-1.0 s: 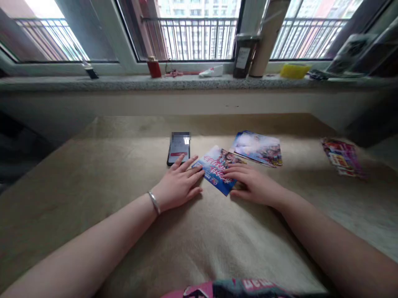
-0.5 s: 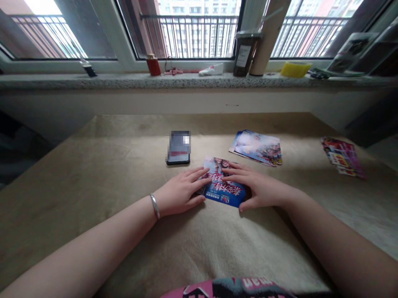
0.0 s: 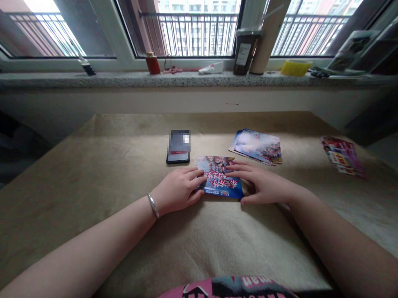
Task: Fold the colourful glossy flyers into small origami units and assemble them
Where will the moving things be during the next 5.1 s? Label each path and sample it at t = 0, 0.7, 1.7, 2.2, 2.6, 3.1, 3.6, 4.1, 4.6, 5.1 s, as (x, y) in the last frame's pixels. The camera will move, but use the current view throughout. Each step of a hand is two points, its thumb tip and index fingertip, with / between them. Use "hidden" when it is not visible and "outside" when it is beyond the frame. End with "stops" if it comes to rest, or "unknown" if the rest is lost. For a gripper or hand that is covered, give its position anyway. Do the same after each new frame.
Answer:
blue and red glossy flyer: (220, 177) (220, 181) (223, 189) (224, 191) (223, 190) (221, 188) (220, 187) (218, 185) stops
left hand: (203, 192)/(208, 179) (206, 205)/(214, 186) (206, 203)/(217, 189) (216, 204)/(224, 186) (214, 202)/(222, 188) (204, 195)/(210, 190) (202, 192)/(211, 186) (200, 187)/(208, 185) stops
right hand: (241, 202)/(225, 176) (243, 184)/(236, 186) (235, 180)/(227, 170) (228, 179)/(218, 171) (231, 176)/(227, 177) (238, 180)/(229, 177) (236, 179)/(224, 177) (234, 179)/(222, 176) (227, 182)/(217, 177) (226, 182)/(216, 177)

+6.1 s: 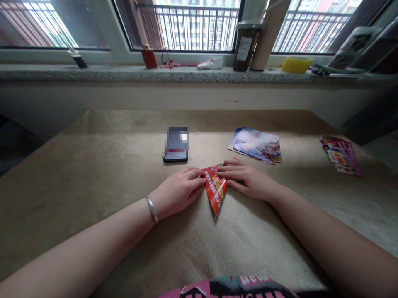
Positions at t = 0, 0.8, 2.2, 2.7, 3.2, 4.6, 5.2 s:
left hand: (202, 187)/(210, 183) (208, 188)/(212, 181) (216, 186)/(216, 180) (217, 188)/(226, 189) stops
right hand: (228, 183)/(215, 176) (227, 186)/(221, 187) (225, 186)/(229, 185) (233, 186)/(228, 189) (233, 187)/(229, 191) (236, 173)/(235, 175) (239, 166)/(237, 167)

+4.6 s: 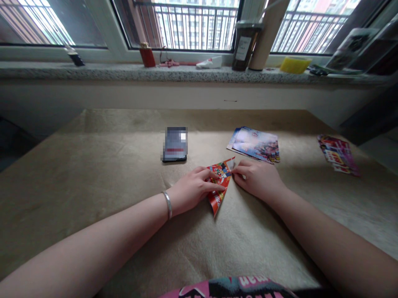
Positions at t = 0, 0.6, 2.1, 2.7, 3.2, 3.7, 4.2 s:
blue and red glossy flyer: (220, 183) (220, 182) (219, 177) (217, 175) (216, 169) stops
left hand: (214, 190)/(226, 191) (215, 190)/(226, 190) (220, 209)/(225, 198) (211, 200)/(227, 191) (203, 183)/(216, 182) (209, 185)/(218, 181) (202, 187)/(213, 181)
right hand: (235, 173)/(233, 175) (237, 166)/(235, 167) (232, 180)/(226, 177) (234, 176)/(224, 174) (229, 181)/(221, 180) (227, 181)/(219, 182) (226, 181)/(219, 182)

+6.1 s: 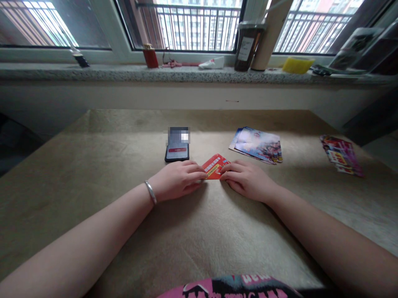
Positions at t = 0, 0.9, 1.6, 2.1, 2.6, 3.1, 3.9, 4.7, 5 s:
blue and red glossy flyer: (216, 168) (219, 169) (217, 168) (217, 168) (217, 168) (217, 169) (219, 176) stops
left hand: (201, 184)/(208, 179) (206, 183)/(214, 181) (194, 181)/(200, 183) (185, 179)/(193, 184) (181, 178)/(187, 185) (182, 177)/(183, 185) (207, 192)/(216, 192) (208, 189)/(215, 176) (206, 190)/(215, 173)
right hand: (228, 180)/(221, 181) (240, 179)/(226, 181) (248, 176)/(237, 181) (252, 173)/(244, 181) (258, 173)/(250, 181) (255, 172)/(252, 179) (236, 171)/(235, 170) (223, 191)/(217, 173) (226, 193)/(218, 174)

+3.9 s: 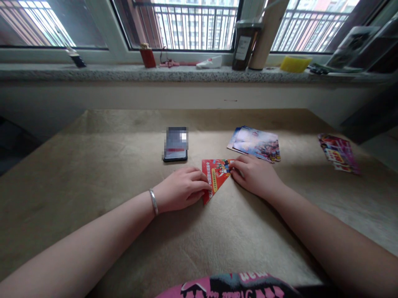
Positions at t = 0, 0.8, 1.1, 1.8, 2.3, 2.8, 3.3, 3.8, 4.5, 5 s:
blue and red glossy flyer: (215, 175) (213, 177) (213, 176) (212, 176) (212, 176) (216, 175) (222, 171) (223, 172) (221, 171) (219, 175)
left hand: (204, 192)/(212, 191) (204, 189)/(212, 175) (203, 189)/(211, 173) (205, 185)/(211, 175) (203, 185)/(209, 163) (202, 184)/(203, 168) (203, 186)/(211, 175) (205, 193)/(211, 176) (202, 186)/(210, 175) (204, 190)/(208, 175)
right hand: (233, 170)/(232, 169) (219, 190)/(214, 172) (223, 192)/(214, 174) (221, 193)/(214, 179) (223, 185)/(223, 186) (228, 177)/(233, 181) (237, 167)/(242, 173) (240, 170)/(245, 175) (231, 178)/(222, 174) (238, 182)/(227, 183)

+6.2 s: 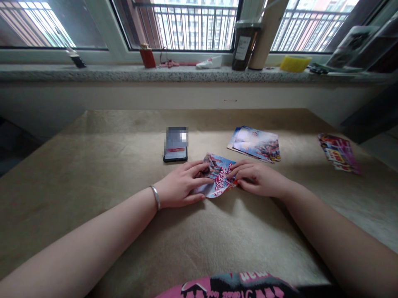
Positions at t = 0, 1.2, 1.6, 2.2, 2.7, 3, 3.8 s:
blue and red glossy flyer: (218, 175) (218, 186) (218, 185) (216, 186) stops
left hand: (204, 197)/(213, 183) (208, 197)/(219, 179) (208, 198)/(217, 179) (205, 192)/(211, 185) (204, 190)/(208, 186) (202, 185)/(210, 180) (203, 184)/(209, 178)
right hand: (240, 182)/(233, 188) (230, 170)/(227, 171) (230, 179)/(225, 178) (232, 184)/(220, 178) (227, 184)/(213, 175) (224, 184)/(212, 174) (223, 181)/(210, 172)

